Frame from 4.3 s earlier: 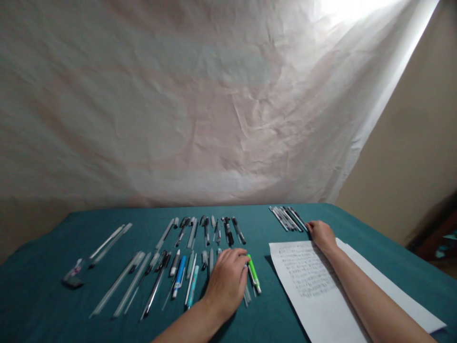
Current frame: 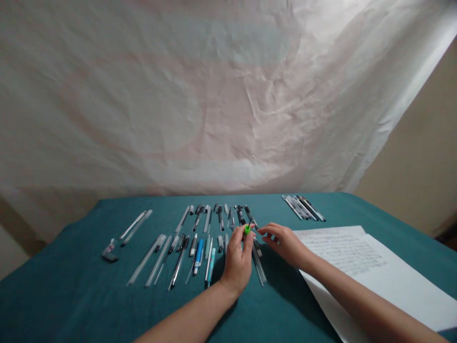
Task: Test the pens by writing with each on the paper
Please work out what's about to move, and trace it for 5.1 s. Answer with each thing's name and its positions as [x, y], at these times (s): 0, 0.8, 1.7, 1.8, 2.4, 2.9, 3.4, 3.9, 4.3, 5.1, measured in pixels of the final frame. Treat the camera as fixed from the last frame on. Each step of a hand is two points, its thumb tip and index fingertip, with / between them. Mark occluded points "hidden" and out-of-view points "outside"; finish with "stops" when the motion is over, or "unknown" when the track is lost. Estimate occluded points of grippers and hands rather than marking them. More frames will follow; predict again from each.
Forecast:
lime green pen: [246, 233] [250, 233] [259, 241] [260, 242] [262, 243] [263, 245] [252, 235] [253, 236] [258, 240] [258, 242]
thin pen refill: [251, 222] [251, 222] [266, 227] [269, 230] [272, 232] [271, 235] [253, 224] [254, 225] [266, 224] [267, 227]
gray pen grip with white tip: [258, 249] hidden hidden hidden hidden hidden hidden hidden [268, 242] [284, 207]
left hand: [253, 234]/[255, 227] [255, 236]/[257, 228] [264, 245]/[268, 236] [266, 246]/[269, 237] [267, 249]/[271, 239] [268, 250]/[273, 240] [257, 238]/[260, 231] [258, 239]/[261, 231] [264, 243]/[266, 237] [265, 245]/[268, 239]
right hand: [264, 238]/[257, 234] [266, 248]/[257, 239] [277, 222]/[273, 215] [280, 221]/[278, 211] [289, 221]/[284, 208] [277, 234]/[270, 220] [261, 245]/[256, 245] [263, 242]/[261, 243] [270, 249]/[266, 241] [283, 214]/[281, 212]

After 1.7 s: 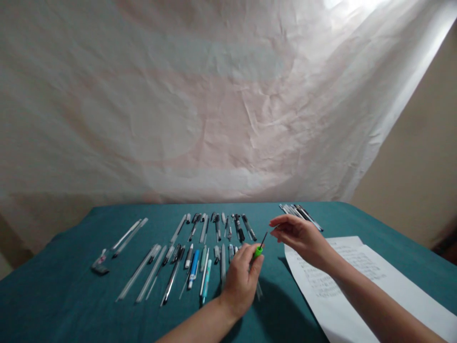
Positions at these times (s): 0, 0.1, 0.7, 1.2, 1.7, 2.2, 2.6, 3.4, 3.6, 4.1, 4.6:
lime green pen: [257, 253] [258, 254] [260, 256] [261, 257] [250, 247] [251, 248] [256, 253] stops
thin pen refill: [264, 239] [267, 242] [270, 244] [269, 247] [251, 235] [252, 236] [264, 236] [265, 238] [266, 240] hidden hidden
gray pen grip with white tip: hidden hidden hidden hidden hidden hidden [266, 254] [281, 218] [276, 222] [265, 233] [266, 235]
left hand: [262, 258]/[267, 248] [264, 259]/[267, 250] [265, 262]/[269, 251] [267, 263]/[271, 253] [255, 250]/[258, 243] [256, 251]/[259, 243] [262, 255]/[264, 250] [263, 258]/[266, 251] stops
right hand: [275, 234]/[271, 226] [278, 233]/[275, 222] [287, 234]/[281, 219] [275, 247]/[268, 232] [259, 257]/[254, 258] [261, 254]/[259, 255] [269, 262]/[265, 253] [280, 226]/[279, 224] [276, 231]/[274, 227] [266, 246]/[265, 244] [264, 245]/[268, 246]

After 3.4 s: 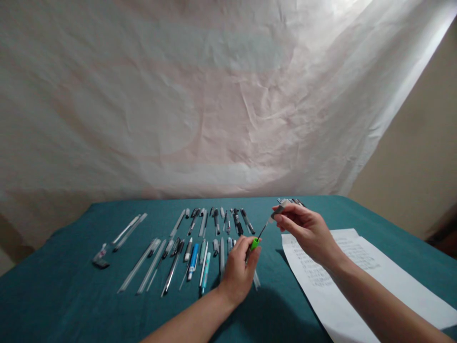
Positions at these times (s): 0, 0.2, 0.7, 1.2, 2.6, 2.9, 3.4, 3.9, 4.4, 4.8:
gray pen grip with white tip: [278, 211] [273, 214] [262, 226] [263, 227] [263, 231] [264, 237] [265, 233] [266, 235] [263, 232] [261, 234]
left hand: [260, 249]/[263, 243] [261, 250]/[264, 244] [261, 248]/[263, 247] [259, 248]/[263, 246] [259, 247]/[264, 246] [261, 251]/[266, 246] [260, 248]/[263, 234] [261, 250]/[262, 235] [259, 247]/[260, 239] [259, 247]/[260, 242]
right hand: [277, 218]/[275, 216] [273, 223]/[271, 220] [262, 237]/[262, 236] [260, 237]/[264, 238] [269, 227]/[258, 224] [263, 230]/[272, 237] [270, 228]/[262, 227] [269, 229]/[266, 235] [269, 228]/[262, 229] [267, 228]/[262, 232]

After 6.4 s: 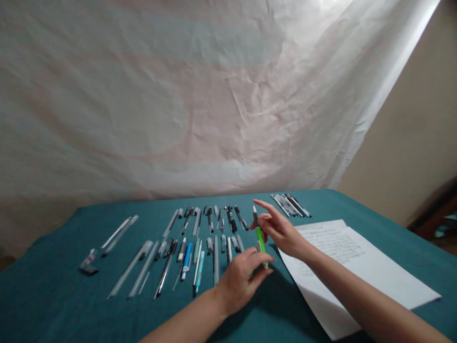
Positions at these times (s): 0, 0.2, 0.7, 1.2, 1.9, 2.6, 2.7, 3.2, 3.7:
lime green pen: [261, 243] [265, 243] [355, 225] [380, 242] [400, 248] [409, 248] stops
gray pen grip with white tip: [256, 217] [258, 218] hidden hidden [364, 242] [375, 253] stops
left hand: [269, 272]/[275, 265] [273, 273]/[281, 257] [300, 317]/[309, 289] [312, 336]/[323, 301] [306, 335]/[316, 307] [309, 332]/[319, 310] [309, 331]/[320, 309] unknown
right hand: [260, 221]/[253, 205] [263, 225]/[251, 221] [340, 220]/[336, 217] [364, 241]/[362, 235] [368, 242]/[365, 242] [377, 249]/[381, 254] stops

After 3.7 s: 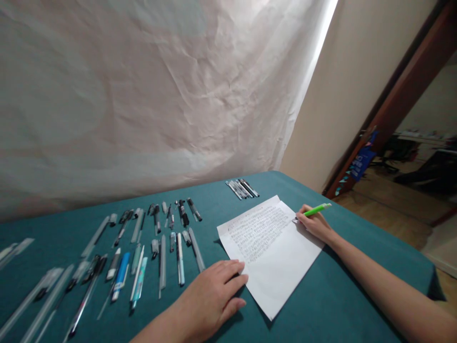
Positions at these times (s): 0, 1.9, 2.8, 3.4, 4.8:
lime green pen: [315, 211] [251, 254] [177, 245] [235, 189] [224, 194]
gray pen grip with white tip: [297, 218] [240, 224] [168, 224] [230, 177] [221, 187]
left hand: [244, 306]/[253, 281] [234, 315]/[240, 275] [211, 278]/[214, 258] [212, 280]/[213, 251] [212, 281]/[214, 262]
right hand: [299, 215]/[301, 219] [245, 235]/[242, 233] [205, 227]/[202, 214] [236, 184]/[238, 187] [191, 217]/[191, 206]

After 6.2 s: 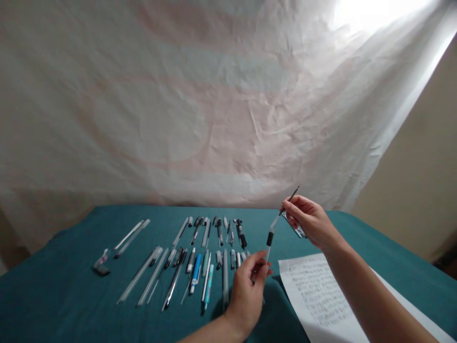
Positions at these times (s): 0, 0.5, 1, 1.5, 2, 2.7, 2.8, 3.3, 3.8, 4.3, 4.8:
clear pen barrel with black grip: [269, 245] [272, 247] [266, 248] [264, 245] [266, 246] [277, 253] [278, 253] [283, 257] [281, 256] [277, 253] [275, 249]
black ink refill: [289, 199] [288, 203] [268, 229] [268, 226] [269, 227] [283, 235] [285, 237] hidden hidden hidden hidden
small pen tip cone: hidden hidden hidden hidden hidden [291, 215] [293, 215] [296, 243] [291, 241] [284, 237] [281, 233]
left hand: [267, 266]/[267, 255] [268, 269]/[269, 259] [266, 268]/[267, 257] [264, 266]/[265, 257] [265, 267]/[267, 257] [276, 273]/[276, 262] [275, 273]/[277, 263] [278, 275]/[282, 266] [277, 274]/[280, 264] [275, 272]/[278, 264] [274, 269]/[275, 261]
right hand: [287, 204]/[286, 209] [284, 211]/[283, 214] [261, 220]/[259, 227] [242, 221]/[240, 221] [258, 232]/[258, 233] [298, 230]/[291, 228] [297, 231]/[291, 230] [300, 246]/[294, 246] [291, 246]/[291, 247] [284, 239]/[283, 240] [286, 235]/[275, 232]

